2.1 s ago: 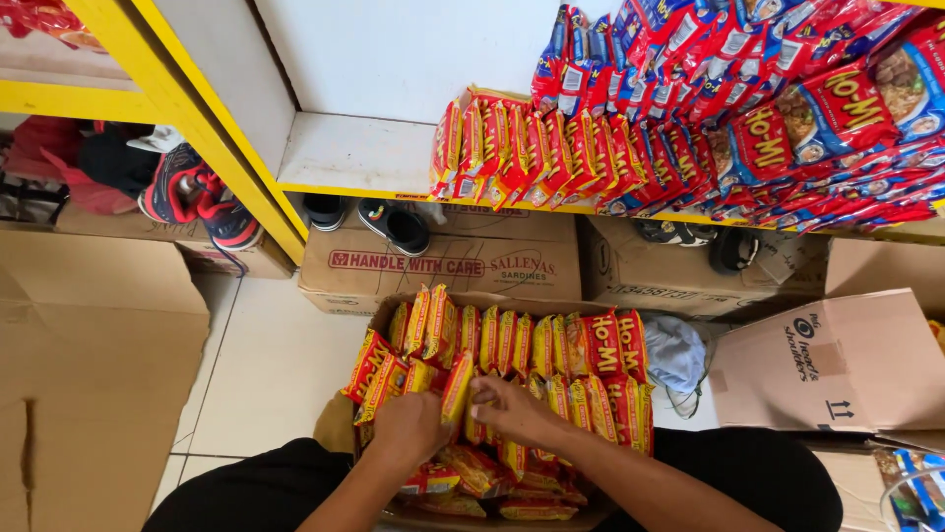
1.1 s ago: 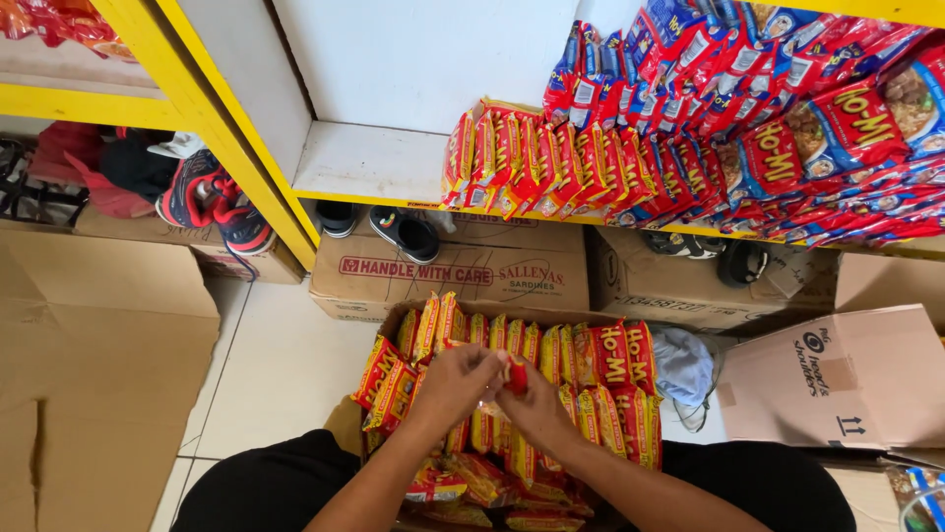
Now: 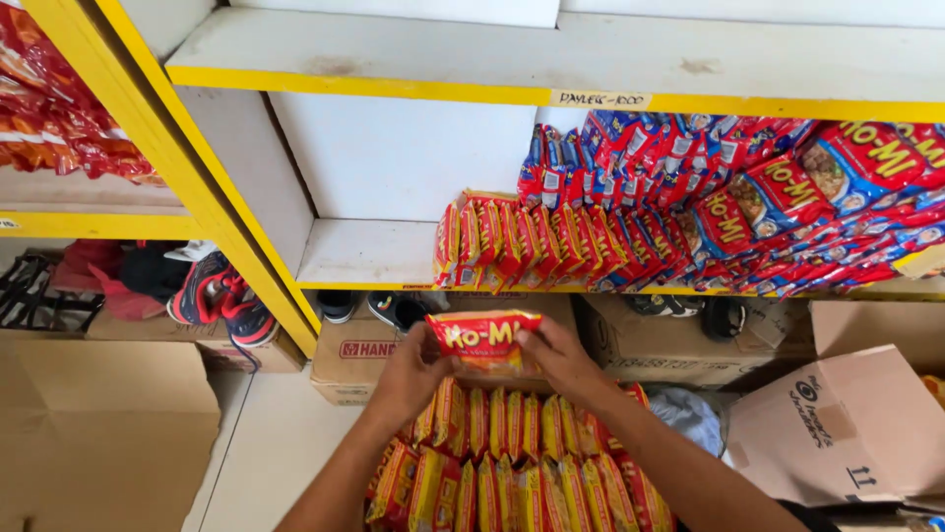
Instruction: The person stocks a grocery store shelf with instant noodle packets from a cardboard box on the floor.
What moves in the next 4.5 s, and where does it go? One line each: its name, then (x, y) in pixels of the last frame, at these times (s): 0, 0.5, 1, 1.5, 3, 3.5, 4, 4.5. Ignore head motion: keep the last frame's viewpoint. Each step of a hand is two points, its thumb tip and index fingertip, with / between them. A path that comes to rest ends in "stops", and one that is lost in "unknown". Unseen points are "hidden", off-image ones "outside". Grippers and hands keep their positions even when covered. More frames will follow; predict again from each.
red and yellow Ho-Mi noodle packet: (484, 340) (410, 194) (425, 196) (423, 203) (432, 206) stops
red and yellow Ho-Mi noodle packet: hidden hidden hidden hidden (539, 513) (539, 513) (550, 510) (531, 470)
left hand: (455, 359)/(448, 336) (390, 209)/(374, 198) (396, 201)/(393, 194) (395, 211)/(396, 205) (481, 366)/(471, 343) outside/(516, 501) outside/(530, 520) (522, 496)/(501, 484)
right hand: (522, 335)/(514, 333) (449, 179)/(450, 166) (462, 183)/(463, 181) (460, 188)/(466, 194) (582, 401)/(578, 389) (581, 480)/(577, 471) (572, 485)/(544, 469) (561, 464)/(546, 436)

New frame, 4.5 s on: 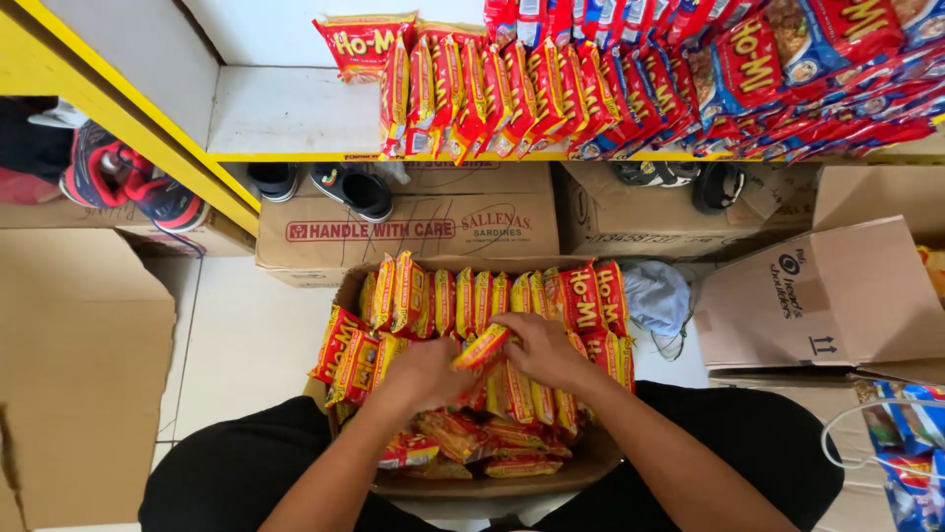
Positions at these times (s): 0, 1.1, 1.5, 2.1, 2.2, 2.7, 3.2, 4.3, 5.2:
red and yellow Ho-Mi noodle packet: (480, 352) (458, 320) (460, 312) (466, 289) (465, 267) (365, 161) (329, 111) (328, 100) (347, 102)
left hand: (466, 380)/(447, 367) (420, 288)/(410, 294) (422, 280)/(418, 284) (419, 272)/(395, 250) (411, 270)/(376, 248) (376, 231)/(350, 190) (334, 167)/(318, 147) (353, 166)/(331, 125) (364, 178)/(342, 126)
right hand: (510, 346)/(496, 320) (511, 313)/(512, 309) (514, 309)/(509, 295) (524, 289)/(519, 286) (522, 271)/(519, 269) (399, 188)/(399, 183) (341, 141)/(349, 134) (333, 138)/(341, 130) (467, 370)/(468, 352)

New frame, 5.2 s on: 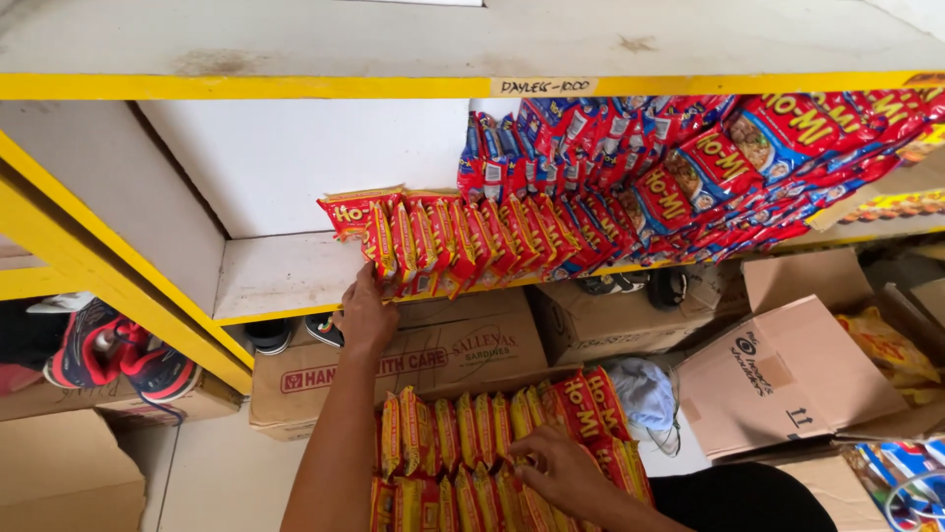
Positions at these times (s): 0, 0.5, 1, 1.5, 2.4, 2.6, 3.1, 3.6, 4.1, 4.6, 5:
red and yellow Ho-Mi noodle packet: hidden hidden hidden hidden (413, 426) (433, 419) (483, 431) (507, 408) (519, 406) (497, 401) (501, 400)
left hand: (392, 305)/(371, 264) (399, 309)/(375, 263) (383, 304)/(360, 266) (394, 332)/(364, 289) (392, 458)/(390, 458) (422, 455)/(417, 457) (517, 498)/(520, 476) (543, 496)/(539, 484) (505, 451)/(504, 453) (465, 430)/(469, 427) (457, 403)/(450, 393)
right hand: (519, 472)/(514, 454) (520, 473)/(515, 458) (531, 472)/(526, 456) (529, 469)/(527, 450) (510, 493)/(501, 475) (501, 492)/(497, 479) (504, 445)/(495, 441) (518, 429)/(513, 404) (528, 428)/(521, 405) (545, 392)/(534, 381) (528, 407)/(516, 395)

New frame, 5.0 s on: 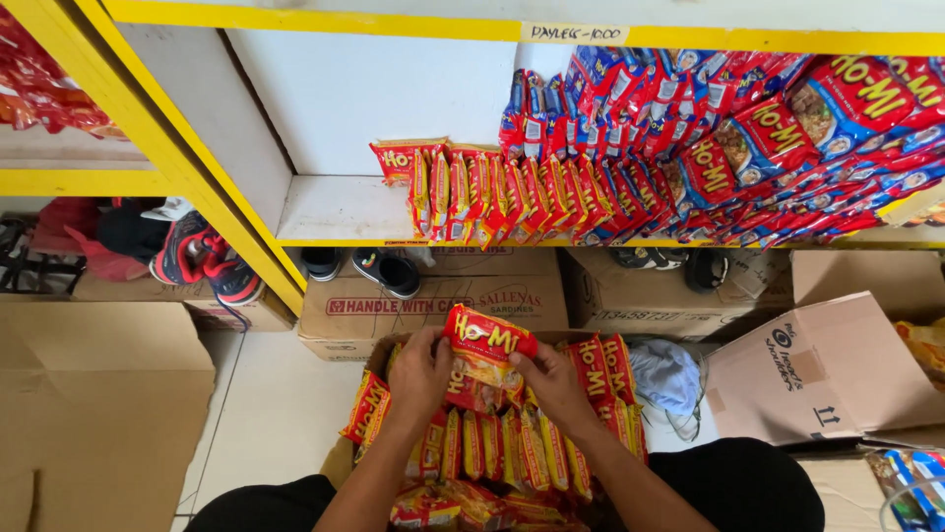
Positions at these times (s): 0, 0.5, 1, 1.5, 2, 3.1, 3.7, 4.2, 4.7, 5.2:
red and yellow Ho-Mi noodle packet: (489, 344) (453, 299) (390, 216) (370, 190) (375, 193) (398, 201) stops
left hand: (448, 339)/(444, 331) (464, 348)/(441, 314) (401, 269)/(377, 239) (384, 248)/(372, 222) (386, 243)/(377, 217) (388, 253)/(375, 219) (439, 336)/(427, 304) (502, 483)/(502, 444) (504, 460)/(500, 445) (505, 424)/(490, 379)
right hand: (515, 357)/(509, 346) (481, 311)/(476, 311) (398, 253)/(409, 248) (379, 234)/(389, 225) (384, 237)/(401, 233) (505, 405)/(500, 401) (528, 423)/(532, 415) (538, 421)/(551, 420) (538, 418)/(540, 417) (543, 382)/(536, 375)

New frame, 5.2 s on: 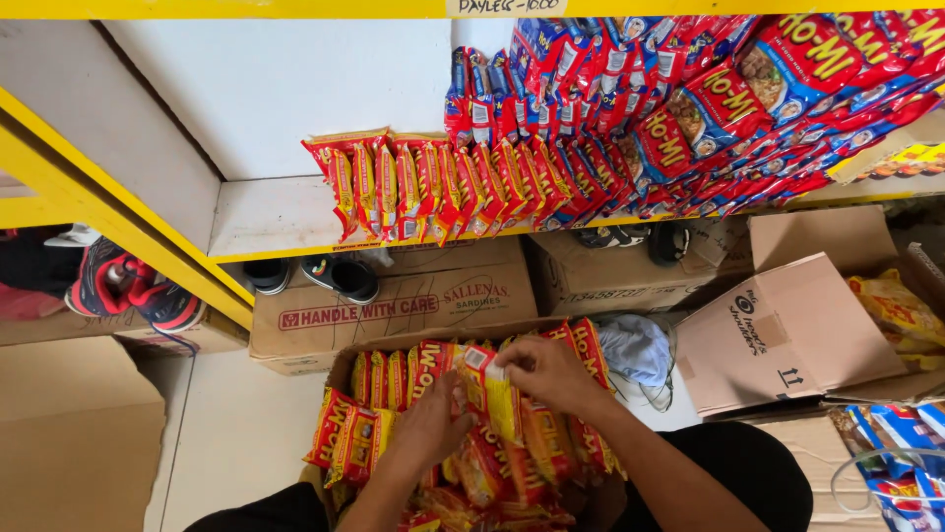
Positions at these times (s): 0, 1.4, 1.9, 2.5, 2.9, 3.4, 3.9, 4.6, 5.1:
red and yellow Ho-Mi noodle packet: (487, 384) (473, 346) (470, 346) (427, 277) (297, 200) (293, 186) (307, 182) (301, 177) (304, 166)
left hand: (475, 420)/(456, 374) (432, 348)/(443, 341) (414, 340)/(436, 339) (394, 316)/(353, 286) (266, 226)/(243, 216) (252, 205)/(243, 198) (268, 193)/(266, 190) (276, 194)/(258, 187) (278, 198)/(229, 184)
right hand: (509, 373)/(503, 366) (517, 337)/(513, 329) (520, 333)/(512, 324) (468, 273)/(460, 265) (312, 178)/(307, 163) (315, 150)/(307, 151) (326, 149)/(329, 156) (313, 154)/(314, 147) (372, 205)/(376, 196)

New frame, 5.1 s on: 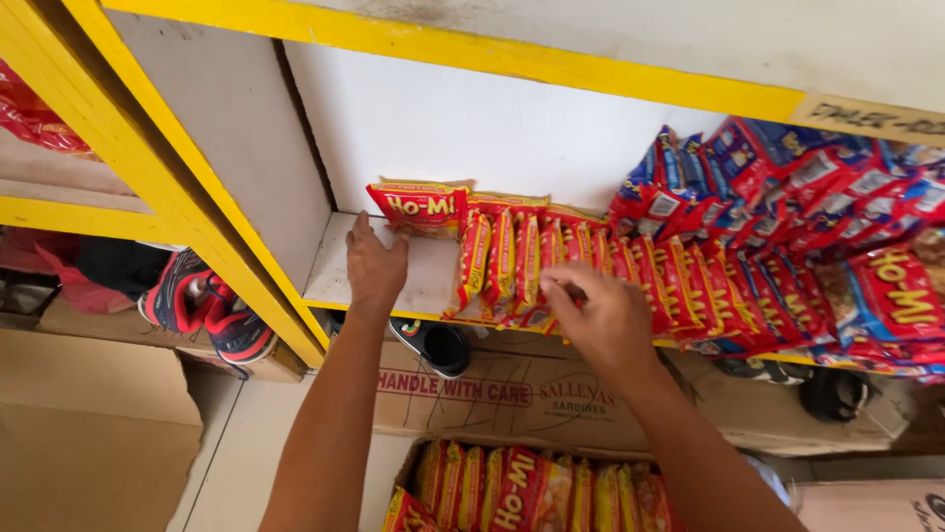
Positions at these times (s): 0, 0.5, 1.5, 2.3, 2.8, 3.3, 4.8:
red and yellow Ho-Mi noodle packet: (532, 494) (532, 494) (532, 494) (598, 515) (586, 497) (595, 469) (360, 240)
left hand: (404, 238)/(360, 214) (461, 358)/(440, 328) (520, 525)/(513, 513) outside/(594, 531) (593, 514)/(568, 479) (578, 487)/(569, 480) (355, 257)/(315, 255)
right hand: (544, 285)/(547, 274) (697, 503)/(692, 482) outside/(615, 515) outside/(641, 473) (663, 514)/(660, 505) (690, 503)/(687, 501) (400, 232)/(368, 191)

